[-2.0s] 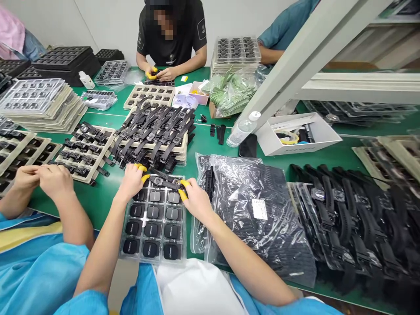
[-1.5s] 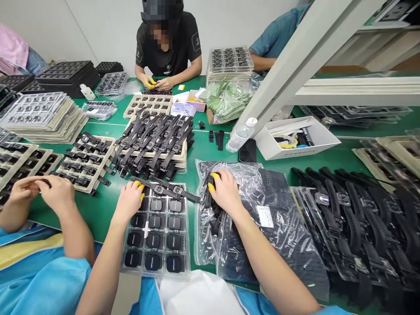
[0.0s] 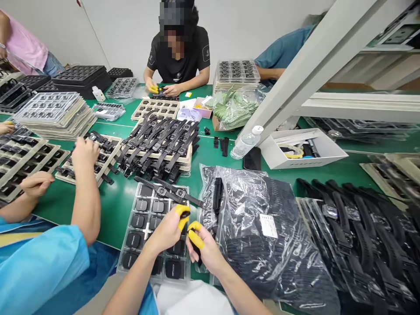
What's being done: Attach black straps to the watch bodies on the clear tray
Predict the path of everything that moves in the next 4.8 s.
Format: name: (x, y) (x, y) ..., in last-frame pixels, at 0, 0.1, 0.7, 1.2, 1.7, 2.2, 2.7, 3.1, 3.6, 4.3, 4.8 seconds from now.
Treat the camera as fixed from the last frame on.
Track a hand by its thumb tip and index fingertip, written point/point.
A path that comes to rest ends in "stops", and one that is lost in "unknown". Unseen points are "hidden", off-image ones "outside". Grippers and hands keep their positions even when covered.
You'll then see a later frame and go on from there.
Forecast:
black square watch body: (184, 214) (185, 218) (187, 218) (187, 219) (188, 218) (190, 217) (189, 217) (187, 216) (160, 204) (188, 219) (190, 217)
pair of black watch straps: (196, 245) (195, 245) (200, 237) (201, 237) (201, 237) (202, 232) (202, 233) (201, 232) (183, 222) (192, 234) (196, 233)
left hand: (182, 219)/(189, 211) (182, 223)/(192, 214) (182, 222)/(196, 213) (183, 222)/(196, 213) (183, 221)/(197, 212) (186, 222)/(196, 210) (188, 225)/(195, 216) (187, 221)/(191, 209) (167, 203)/(164, 199) (181, 222)/(195, 212) (184, 221)/(195, 210)
right hand: (189, 230)/(188, 236) (188, 229)/(187, 234) (188, 222)/(189, 230) (189, 220)/(190, 228) (191, 219)/(191, 227) (194, 215)/(195, 219) (193, 215)/(196, 216) (195, 215)/(196, 216) (186, 223)/(187, 233) (188, 224)/(192, 229) (194, 220)/(195, 224)

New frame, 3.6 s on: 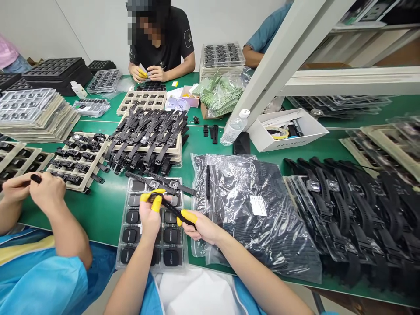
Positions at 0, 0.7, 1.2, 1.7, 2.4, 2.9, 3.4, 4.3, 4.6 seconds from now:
black square watch body: (153, 198) (182, 209) (183, 207) (183, 209) (183, 210) (168, 205) (153, 204) (137, 185) (138, 183)
pair of black watch straps: (177, 213) (187, 223) (190, 222) (189, 220) (191, 222) (178, 208) (168, 209) (147, 188) (149, 187)
left hand: (160, 196)/(157, 193) (176, 213)/(189, 201) (178, 211)/(188, 199) (184, 214)/(190, 202) (183, 216)/(191, 205) (165, 209)/(171, 198) (140, 204)/(148, 203) (129, 186)/(130, 182) (167, 208)/(170, 203)
right hand: (180, 213)/(182, 223) (182, 214)/(187, 218) (187, 209)/(189, 213) (185, 210)/(189, 215) (185, 211)/(189, 216) (183, 214)/(183, 215) (180, 218)/(180, 218) (180, 219)/(179, 222) (200, 190)/(197, 179)

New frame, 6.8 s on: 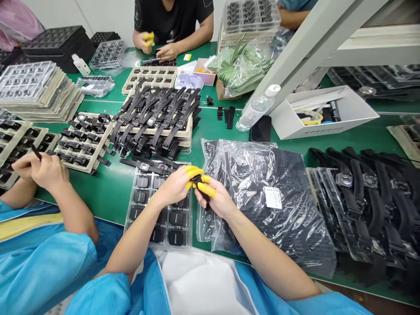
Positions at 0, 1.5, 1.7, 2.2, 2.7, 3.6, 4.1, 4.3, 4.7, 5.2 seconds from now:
black square watch body: (196, 179) (196, 179) (196, 180) (194, 179) (196, 177) (197, 176) (194, 176) (194, 178) (192, 179) (184, 180)
left hand: (190, 181)/(205, 173) (194, 185)/(200, 177) (194, 187)/(201, 177) (192, 184)/(198, 178) (191, 182)/(198, 172) (192, 182)/(199, 173) (190, 179)/(197, 173) (191, 181)/(197, 176) (189, 182)/(196, 180) (193, 181)/(190, 176)
right hand: (199, 183)/(197, 187) (202, 177)/(204, 177) (202, 177)/(205, 176) (199, 178)/(201, 177) (204, 176)/(203, 176) (201, 175)/(203, 174) (198, 176)/(201, 175) (197, 178)/(200, 176) (196, 179)/(198, 177) (199, 176)/(196, 185)

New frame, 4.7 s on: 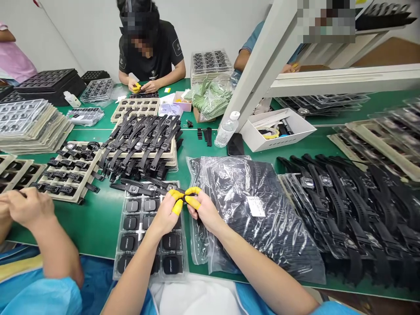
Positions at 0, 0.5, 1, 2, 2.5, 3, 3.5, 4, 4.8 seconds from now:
black square watch body: (181, 197) (173, 199) (125, 187) (183, 199) (183, 201) (177, 197) (166, 206) (176, 201) (176, 201)
pair of black watch straps: (192, 208) (195, 218) (152, 199) (189, 210) (190, 213) (186, 201) (178, 209) (164, 198) (164, 198)
left hand: (179, 201)/(185, 198) (181, 199)/(179, 195) (135, 183)/(133, 183) (179, 203)/(188, 190) (181, 205)/(188, 194) (169, 204)/(177, 189) (152, 197)/(156, 198) (189, 230)/(186, 215) (193, 228)/(197, 229)
right hand: (184, 197)/(187, 195) (186, 194)/(185, 203) (180, 202)/(182, 212) (185, 200)/(189, 204) (183, 202)/(187, 204) (181, 205)/(181, 204) (186, 205)/(186, 209) (194, 214)/(190, 209) (198, 227)/(189, 222)

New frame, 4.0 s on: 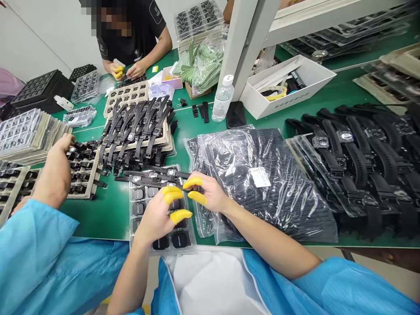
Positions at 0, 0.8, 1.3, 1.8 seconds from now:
left hand: (187, 209)/(183, 197) (189, 208)/(192, 208) (187, 207)/(187, 211) (176, 202)/(176, 211)
right hand: (188, 194)/(185, 190) (191, 206)/(187, 203) (186, 206)/(186, 206) (180, 209)/(188, 208)

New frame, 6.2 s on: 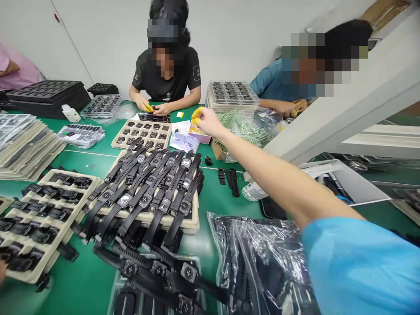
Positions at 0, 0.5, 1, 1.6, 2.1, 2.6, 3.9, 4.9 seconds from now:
yellow finger cot: (196, 122) outside outside outside outside outside outside hidden
right hand: (198, 120)/(193, 118) outside outside outside unknown

